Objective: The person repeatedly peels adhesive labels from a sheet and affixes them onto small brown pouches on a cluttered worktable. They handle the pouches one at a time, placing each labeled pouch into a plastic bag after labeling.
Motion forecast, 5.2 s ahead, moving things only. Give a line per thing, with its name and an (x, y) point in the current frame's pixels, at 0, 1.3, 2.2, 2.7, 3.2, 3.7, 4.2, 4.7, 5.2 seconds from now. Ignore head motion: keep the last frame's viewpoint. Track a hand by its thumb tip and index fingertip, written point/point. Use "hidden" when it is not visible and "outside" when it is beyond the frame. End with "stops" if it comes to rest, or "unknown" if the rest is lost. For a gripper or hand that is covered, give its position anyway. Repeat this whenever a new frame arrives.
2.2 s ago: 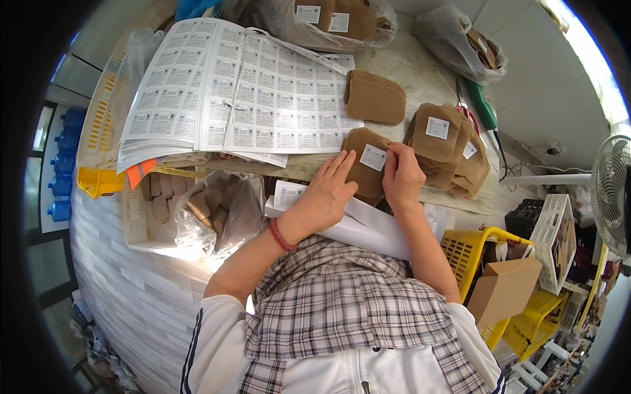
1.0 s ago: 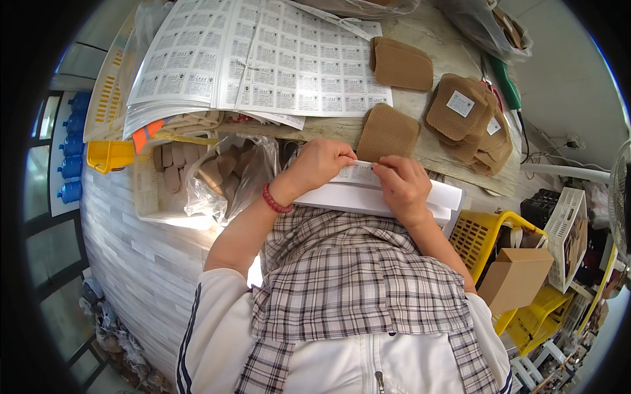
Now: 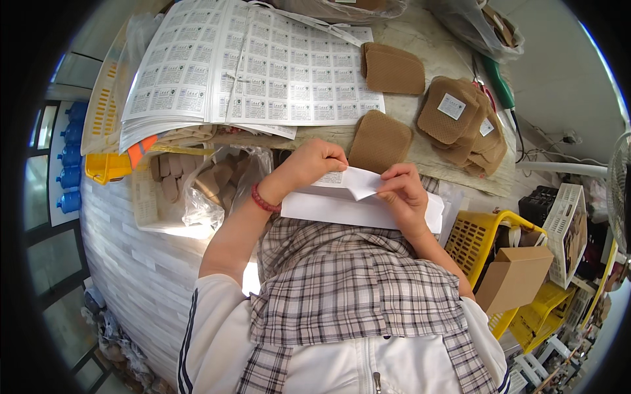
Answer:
brown pouch: (380, 142) (380, 142) (380, 142) (381, 146) (457, 111) stops
folded white label sheet: (357, 200) (376, 201) (376, 201) (376, 201) (376, 201) (366, 201) (371, 203) (379, 202) (383, 203)
small white label: (369, 188) (384, 140) (381, 142) (388, 139) (461, 106) stops
small white label: hidden hidden hidden hidden hidden (347, 181) (346, 183) (395, 152) (382, 142)
left hand: (343, 167)/(340, 168) (355, 169)/(356, 166) (353, 169)/(352, 167) (357, 170)/(354, 168) (359, 171)/(356, 168) (335, 174)/(337, 168) (335, 175)/(337, 172) (337, 175)/(335, 171) (353, 175)/(351, 170)
right hand: (384, 185)/(384, 187) (394, 139)/(398, 141) (395, 140)/(392, 124) (407, 135)/(409, 134) (445, 128)/(454, 110) (364, 177)/(364, 172) (364, 182)/(362, 179) (409, 153)/(410, 155) (393, 139)/(395, 139)

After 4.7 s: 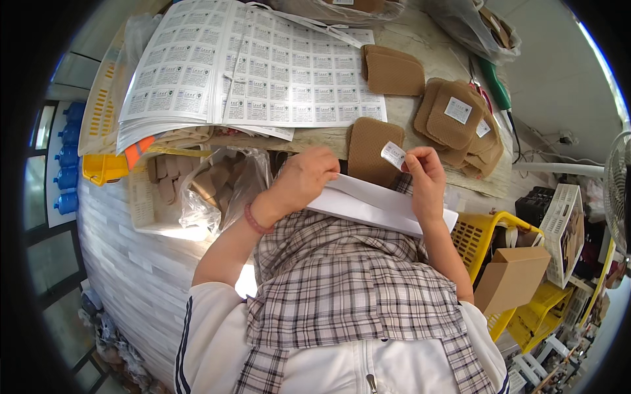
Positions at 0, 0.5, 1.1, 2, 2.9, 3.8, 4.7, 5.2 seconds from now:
brown pouch: (376, 151) (376, 151) (376, 151) (376, 150) (450, 113) stops
folded white label sheet: (377, 205) (381, 206) (381, 206) (381, 206) (385, 206) (386, 205) (398, 209) (386, 208)
small white label: (393, 155) (380, 145) (378, 146) (378, 146) (455, 108) stops
small white label: hidden hidden hidden hidden hidden (333, 186) (333, 200) (381, 144)
left hand: (335, 178)/(332, 174) (351, 177)/(349, 173) (353, 179)/(350, 174) (353, 177)/(349, 173) (350, 181)/(346, 175) (324, 183)/(327, 179) (338, 187)/(336, 184) (347, 178)/(361, 164)
right hand: (407, 156)/(408, 158) (391, 141)/(393, 142) (390, 143)/(393, 142) (395, 141)/(398, 136) (413, 145)/(421, 126) (349, 188)/(351, 184) (344, 210)/(346, 208) (395, 139)/(396, 141)

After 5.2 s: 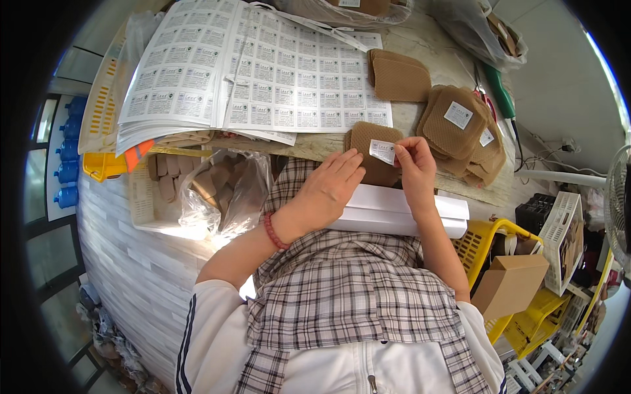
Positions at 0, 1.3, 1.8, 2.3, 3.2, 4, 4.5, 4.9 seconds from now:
brown pouch: hidden hidden hidden hidden (505, 32) (388, 138) (365, 170) (363, 177)
small white label: hidden hidden hidden hidden (506, 31) (390, 136) (369, 170) (366, 176)
left hand: (348, 184)/(362, 170) (356, 188)/(370, 161) (355, 189)/(370, 162) (355, 188)/(368, 164) (351, 189)/(364, 162) (333, 103)/(384, 126) (354, 143)/(373, 142) (358, 146)/(371, 147)
right hand: (397, 146)/(398, 148) (388, 149)/(391, 149) (388, 148)/(392, 148) (393, 150)/(396, 135) (509, 52)/(512, 53) (425, 145)/(427, 140) (382, 167)/(390, 157) (382, 172)/(384, 170)

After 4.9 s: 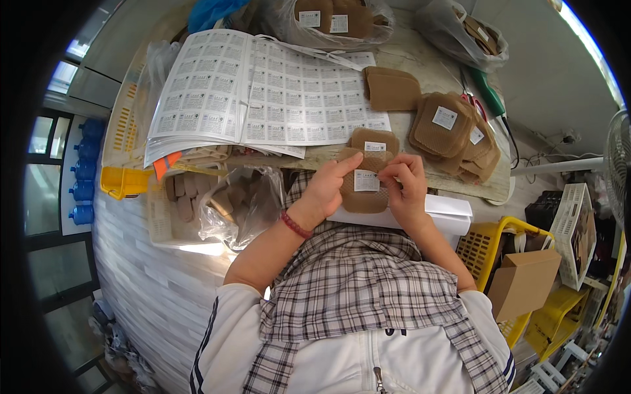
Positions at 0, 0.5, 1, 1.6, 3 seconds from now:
small white label: (367, 180) (369, 187) (381, 209) (375, 175) (375, 176)
left hand: (357, 154)/(369, 155) (368, 164)/(374, 160) (355, 145)/(367, 146) (357, 147)/(374, 153) (369, 165)/(377, 156)
right hand: (381, 176)/(382, 173) (388, 186)/(387, 183) (382, 212)/(386, 214) (388, 166)/(393, 165) (386, 167)/(402, 144)

